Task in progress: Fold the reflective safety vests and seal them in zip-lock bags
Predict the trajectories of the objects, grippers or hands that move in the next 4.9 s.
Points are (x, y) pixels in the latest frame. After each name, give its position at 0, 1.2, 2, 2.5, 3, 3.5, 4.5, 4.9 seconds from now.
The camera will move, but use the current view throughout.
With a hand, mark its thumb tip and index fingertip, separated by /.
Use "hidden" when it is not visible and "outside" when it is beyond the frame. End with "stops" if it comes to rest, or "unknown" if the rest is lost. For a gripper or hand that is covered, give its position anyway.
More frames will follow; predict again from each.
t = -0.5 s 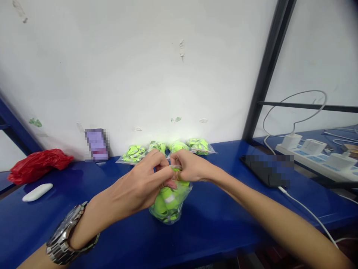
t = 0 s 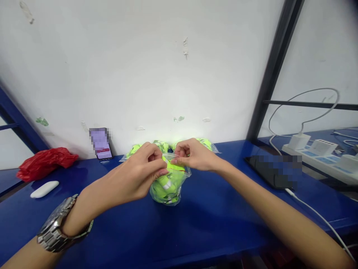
clear zip-lock bag with neon yellow safety vest: (169, 183) (156, 187) (160, 182) (165, 181) (162, 180) (167, 174) (170, 176) (169, 176)
left hand: (162, 170)/(163, 173) (147, 172)/(143, 178) (149, 172)/(151, 178) (145, 167)/(145, 171) (143, 164)/(144, 167) (145, 161)/(141, 165) (148, 160)/(149, 160) (145, 160)/(148, 161)
right hand: (172, 164)/(179, 160) (160, 194)/(155, 187) (171, 192)/(168, 182) (184, 169)/(183, 170) (181, 168)/(180, 170) (182, 158)/(184, 160) (184, 157)/(183, 159) (194, 156)/(186, 159)

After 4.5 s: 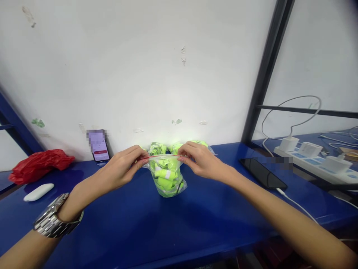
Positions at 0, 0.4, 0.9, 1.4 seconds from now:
right hand: (181, 158)/(180, 160) (191, 157)/(183, 160) (185, 159)/(186, 163) (187, 155)/(181, 159)

